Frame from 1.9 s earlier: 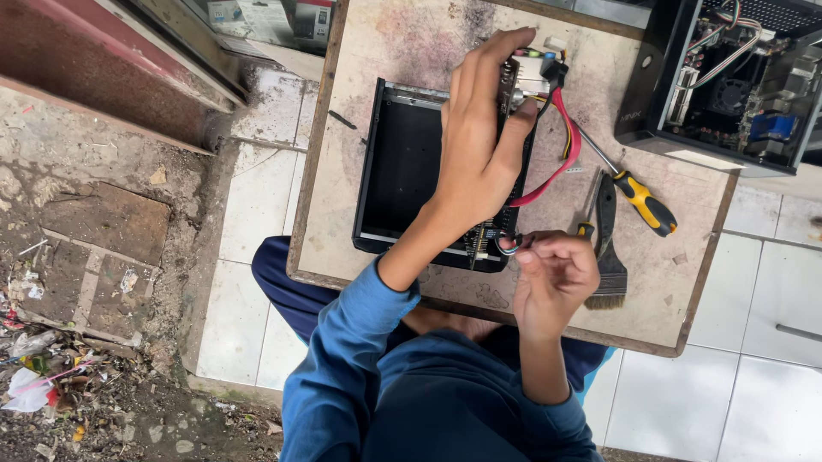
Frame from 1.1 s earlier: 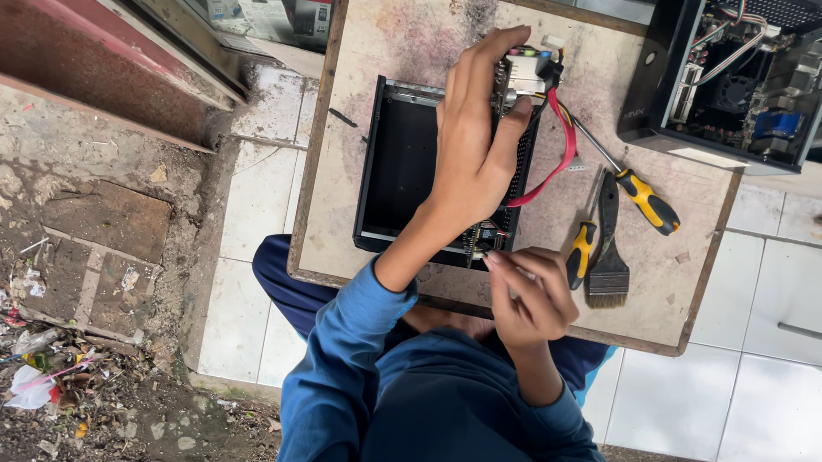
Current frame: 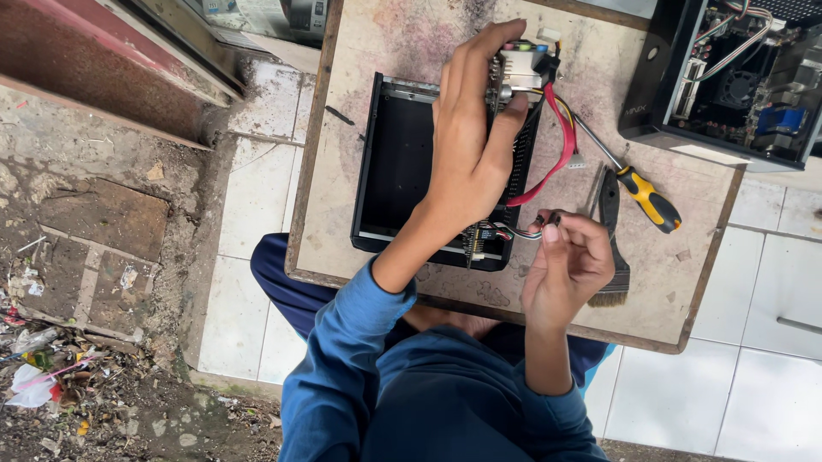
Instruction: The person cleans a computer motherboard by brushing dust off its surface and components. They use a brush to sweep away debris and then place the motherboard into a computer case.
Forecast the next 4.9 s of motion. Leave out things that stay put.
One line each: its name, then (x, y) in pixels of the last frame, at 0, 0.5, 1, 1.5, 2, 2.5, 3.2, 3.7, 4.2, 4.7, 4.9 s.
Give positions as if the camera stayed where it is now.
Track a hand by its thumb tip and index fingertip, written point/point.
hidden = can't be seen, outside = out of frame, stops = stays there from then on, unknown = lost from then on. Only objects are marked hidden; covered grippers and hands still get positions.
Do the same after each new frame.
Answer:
multicolored wire cable with black connector: (520, 232) (515, 236) (519, 241) (510, 243) (506, 246) (513, 244) (497, 251) (490, 269) stops
right hand: (550, 227)/(562, 222) (532, 227)/(550, 228) (541, 241)/(549, 230) (512, 252)/(519, 250) (497, 264)/(512, 260) (517, 266)/(539, 253) (491, 285)/(498, 270) (492, 246)/(490, 246) (514, 253)/(499, 254) (471, 300)/(506, 276) (477, 309)/(510, 293)

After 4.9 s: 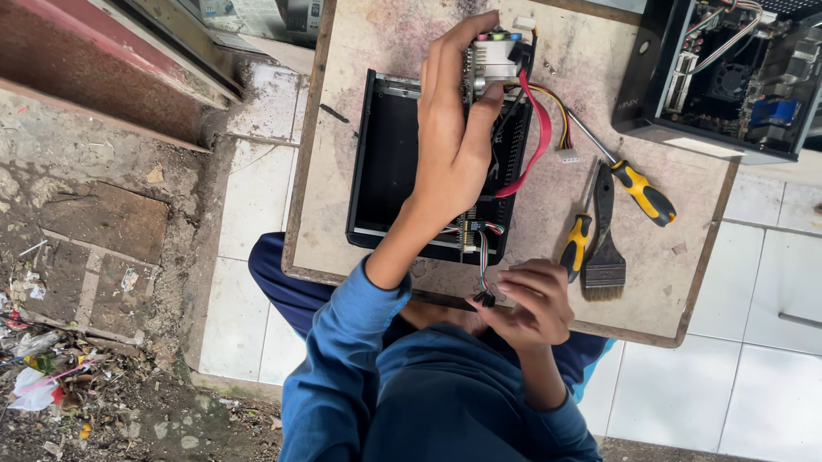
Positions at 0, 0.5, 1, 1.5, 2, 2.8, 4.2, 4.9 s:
multicolored wire cable with black connector: (484, 261) (497, 245) (497, 235) (506, 240) (504, 239) (505, 241) (499, 233) (494, 230)
left hand: (489, 92)/(495, 28) (491, 90)/(494, 26) (498, 86)/(500, 25) (504, 85)/(505, 20) (498, 86)/(500, 21) (497, 87)/(499, 21) (488, 84)/(486, 18) (503, 92)/(509, 20)
right hand: (470, 302)/(502, 287) (516, 273)/(511, 264) (507, 230)/(504, 232) (500, 240)/(545, 267) (498, 237)/(543, 269) (494, 238)/(544, 245) (496, 231)/(537, 261) (486, 241)/(524, 239)

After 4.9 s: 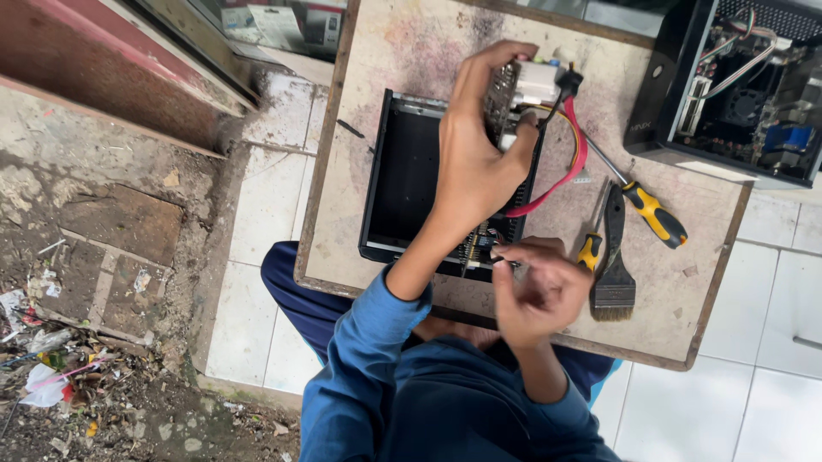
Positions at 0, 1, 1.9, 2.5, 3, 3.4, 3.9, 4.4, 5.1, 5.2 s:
multicolored wire cable with black connector: (506, 252) (516, 244) (518, 243) (518, 246) (518, 245) (510, 245) (522, 241) stops
left hand: (520, 120)/(529, 55) (508, 118)/(513, 47) (509, 120)/(516, 50) (514, 122)/(517, 52) (508, 123)/(513, 54) (507, 117)/(510, 50) (511, 125)/(514, 58) (511, 129)/(513, 60) (518, 135)/(526, 66) (519, 131)/(522, 66)
right hand: (498, 262)/(536, 262) (530, 244)/(512, 247) (538, 241)/(514, 249) (518, 249)/(521, 247) (516, 249)/(520, 252) (502, 245)/(511, 248) (520, 242)/(525, 241) (513, 253)/(521, 245) stops

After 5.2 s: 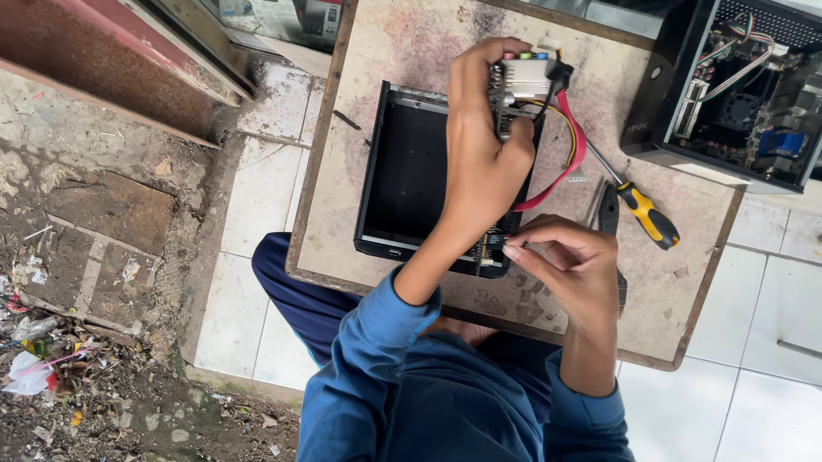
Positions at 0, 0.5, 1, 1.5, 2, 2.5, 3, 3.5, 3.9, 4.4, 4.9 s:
motherboard with red cable: (509, 153) (506, 150) (503, 155) (502, 159) (498, 156) (488, 158) (500, 156) (503, 154) (503, 155) (503, 154) (496, 154)
multicolored wire cable with black connector: (515, 241) (508, 236) (499, 238) (511, 249) (511, 257) (506, 257) (511, 247) (513, 243) (513, 244) (516, 247) (509, 244)
left hand: (515, 126)/(518, 59) (509, 129)/(519, 58) (508, 130)/(518, 59) (498, 125)/(498, 63) (496, 125)/(495, 62) (482, 122)/(483, 60) (503, 125)/(504, 60) (501, 123)/(504, 56) (501, 122)/(503, 56) (500, 123)/(501, 55) (495, 124)/(496, 58)
right hand: (505, 251)/(509, 244) (502, 247)/(503, 242) (500, 249)/(498, 246) (513, 264)/(513, 247) (522, 270)/(525, 265) (525, 278)/(521, 271) (525, 253)/(515, 257) (526, 250)/(513, 248) (523, 250)/(513, 251) (513, 248)/(520, 252) (513, 247)/(512, 249)

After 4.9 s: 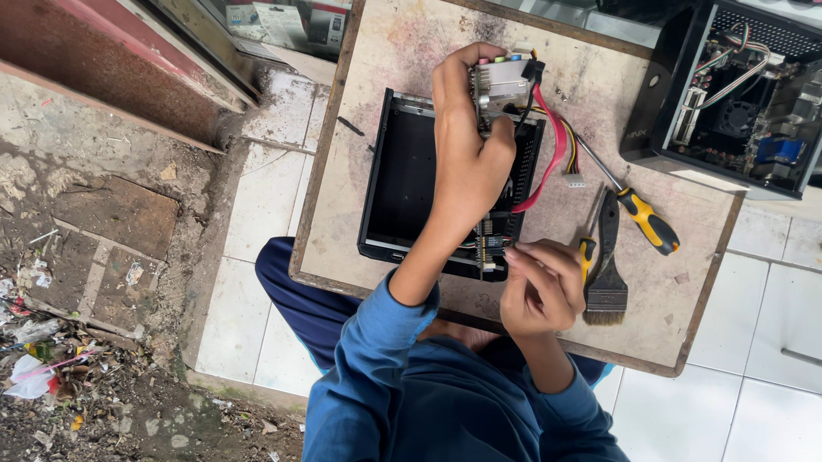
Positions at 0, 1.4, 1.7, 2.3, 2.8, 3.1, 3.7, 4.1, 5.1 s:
motherboard with red cable: (497, 158) (502, 165) (502, 167) (503, 168) (492, 171) (494, 180) (487, 181) (491, 183) (430, 170)
multicolored wire cable with black connector: (510, 246) (517, 248) (517, 249) (517, 249) (511, 248) (493, 244) (478, 244) (479, 243) (398, 240)
left hand: (497, 128)/(497, 65) (495, 133)/(494, 73) (494, 134)/(493, 75) (499, 136)/(496, 75) (483, 132)/(479, 59) (511, 132)/(525, 68) (496, 143)/(528, 74) (508, 149)/(535, 79) (382, 165)/(400, 110)
right hand: (514, 249)/(512, 251) (486, 266)/(520, 262) (487, 264)/(520, 264) (489, 265)/(521, 261) (509, 253)/(508, 251) (485, 257)/(479, 261) (467, 256)/(457, 264) (471, 258)/(460, 267) (497, 188)/(507, 158)

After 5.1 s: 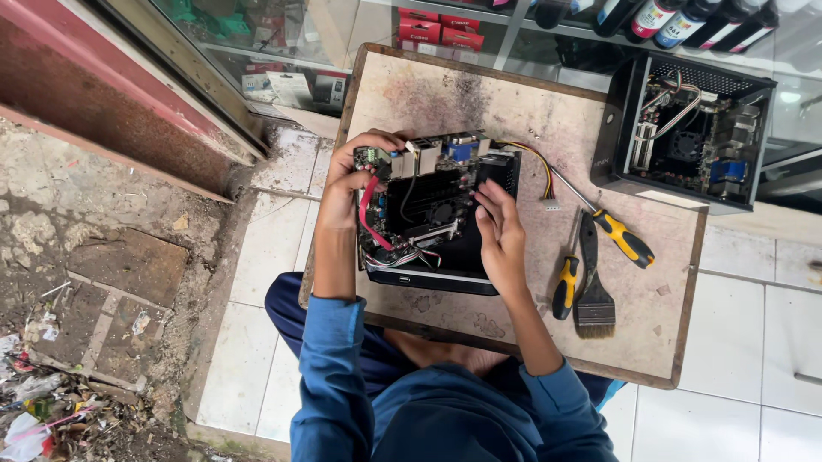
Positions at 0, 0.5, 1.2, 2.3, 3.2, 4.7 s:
motherboard with red cable: (424, 195) (460, 214) (446, 217) (524, 236) (564, 237) (514, 201)
multicolored wire cable with black connector: (398, 255) (404, 249) (402, 253) (431, 247) (497, 261) (454, 246)
left hand: (383, 191)/(397, 146) (433, 196)/(467, 167) (389, 153)/(398, 148) (370, 253)/(407, 172) (519, 237)/(523, 203) (447, 175)/(457, 166)
right hand: (482, 209)/(488, 184) (535, 204)/(533, 204) (516, 218)/(534, 209) (573, 259)/(635, 259) (625, 267)/(632, 262) (573, 171)/(579, 163)

